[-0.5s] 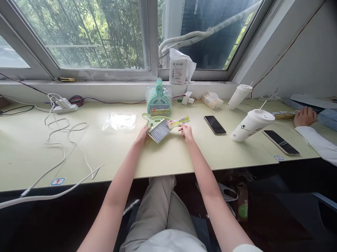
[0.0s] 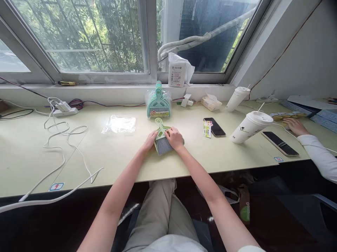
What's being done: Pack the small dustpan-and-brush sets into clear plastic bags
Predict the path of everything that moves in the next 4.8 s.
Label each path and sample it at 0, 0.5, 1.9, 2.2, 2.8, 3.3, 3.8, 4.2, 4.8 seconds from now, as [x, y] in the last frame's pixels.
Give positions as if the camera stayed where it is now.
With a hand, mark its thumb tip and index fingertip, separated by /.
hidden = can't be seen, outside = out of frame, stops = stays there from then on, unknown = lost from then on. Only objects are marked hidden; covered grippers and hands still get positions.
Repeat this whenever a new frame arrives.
green dustpan: [164, 138] [155, 133] [166, 144] [169, 142] [167, 142] [159, 128] [155, 127] [155, 128] [162, 132]
green brush with grey bristles: [163, 139] [185, 130] [168, 143] [170, 143] [168, 143] [160, 130] [156, 129] [156, 130] [162, 132]
yellow-green label card: [207, 129] [207, 129] [207, 129] [207, 129] [207, 129] [208, 128] [180, 128] [178, 130] [164, 137]
left hand: [159, 131]/[162, 132] [144, 130]/[147, 128] [154, 136]/[157, 126] [156, 137]/[158, 133] [159, 132]/[154, 123] [155, 130]/[152, 126] [151, 128]/[149, 124] [151, 128]/[149, 123] [160, 135]/[158, 127]
right hand: [165, 131]/[166, 134] [189, 123]/[186, 127] [164, 137]/[164, 138] [164, 136]/[166, 137] [164, 132]/[167, 134] [195, 129]/[204, 123] [186, 131]/[187, 128] [183, 129]/[184, 128] [168, 134]/[170, 133]

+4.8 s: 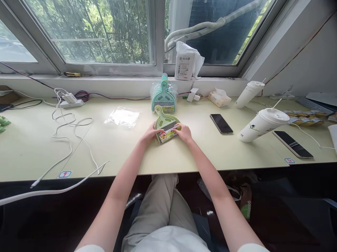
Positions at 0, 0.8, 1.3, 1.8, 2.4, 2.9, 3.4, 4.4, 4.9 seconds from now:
green dustpan: [166, 127] [166, 121] [169, 122] [165, 128] [161, 134] [162, 129] [162, 122] [167, 117] [168, 118]
green brush with grey bristles: [166, 127] [166, 122] [170, 123] [165, 128] [162, 133] [163, 129] [163, 122] [168, 118] [168, 119]
yellow-green label card: [168, 132] [168, 126] [173, 126] [169, 131] [166, 136] [166, 132] [166, 126] [172, 123] [172, 124]
clear plastic bag: [123, 117] [123, 117] [133, 120] [134, 120] [134, 123] [148, 113] [154, 104] [164, 109] [165, 111]
left hand: [164, 130]/[163, 122] [156, 122]/[148, 114] [135, 127]/[140, 123] [144, 128]/[150, 128] [136, 126]/[139, 125] [146, 122]/[148, 122] [142, 117]/[145, 114] [164, 128]/[166, 125] [164, 129]/[167, 125]
right hand: [172, 129]/[174, 128] [172, 126]/[173, 125] [175, 125]/[177, 124] [171, 128]/[172, 126] [169, 132]/[169, 131] [169, 129]/[169, 127] [171, 126]/[171, 124] [173, 124]/[175, 121] [175, 124]/[176, 119]

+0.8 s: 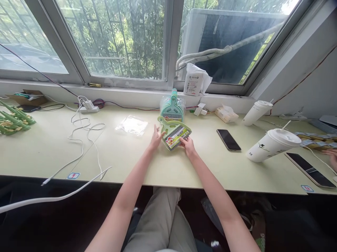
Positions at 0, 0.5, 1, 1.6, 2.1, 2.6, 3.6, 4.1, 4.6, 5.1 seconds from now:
green dustpan: [173, 132] [177, 134] [172, 139] [168, 144] [170, 140] [170, 133] [175, 129] [176, 130] [178, 128] [171, 127]
green brush with grey bristles: [174, 133] [177, 134] [172, 139] [169, 144] [170, 140] [171, 133] [176, 130] [176, 130] [179, 128] [171, 128]
yellow-green label card: [176, 137] [180, 138] [176, 142] [173, 147] [174, 143] [174, 137] [179, 135] [179, 136] [181, 133] [174, 133]
clear plastic bag: [132, 126] [143, 129] [144, 128] [143, 132] [157, 123] [164, 116] [173, 121] [173, 123] [177, 126] [170, 129]
left hand: [164, 133]/[157, 124] [144, 135]/[148, 131] [152, 137]/[157, 138] [145, 134]/[148, 133] [155, 131]/[156, 131] [152, 126]/[155, 124] [172, 139]/[174, 136] [172, 140]/[174, 136] [176, 141]/[179, 136] [164, 135]/[164, 132]
right hand: [179, 137]/[181, 136] [182, 137]/[184, 136] [178, 140]/[179, 138] [176, 143]/[175, 142] [176, 140]/[176, 139] [178, 138]/[179, 136] [180, 136]/[182, 133] [182, 136]/[184, 131] [183, 135]/[184, 133] [191, 132]/[188, 131]

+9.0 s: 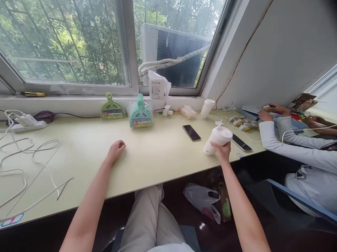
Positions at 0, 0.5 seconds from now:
large white cup with straw: [217, 141] [227, 241]
right hand: [211, 142]/[222, 138] [211, 203]/[190, 203]

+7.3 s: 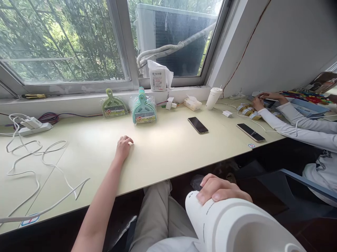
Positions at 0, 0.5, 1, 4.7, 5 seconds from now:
large white cup with straw: hidden [228, 143] [224, 122] stops
yellow-green label card: hidden hidden hidden [152, 142] [145, 144]
left hand: [127, 144]/[134, 144] [127, 144]/[134, 141] [127, 144]/[134, 142] [139, 142]/[138, 142] [133, 144]/[133, 139]

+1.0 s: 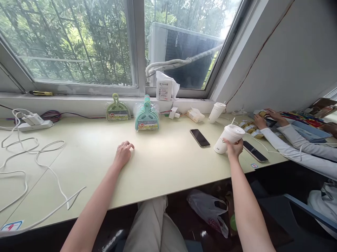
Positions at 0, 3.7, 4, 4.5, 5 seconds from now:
teal dustpan: hidden [146, 149] [141, 151] [139, 137] [148, 143]
teal brush with blue bristles: hidden [147, 150] [142, 151] [140, 138] [149, 143]
yellow-green label card: hidden [153, 152] [147, 155] [145, 142] [154, 145]
clear plastic bag: hidden [148, 150] [142, 150] [140, 137] [148, 140]
left hand: [127, 151]/[134, 149] [139, 150]/[138, 150] [134, 152]/[134, 147] [132, 144]/[128, 138] [132, 143]/[135, 145]

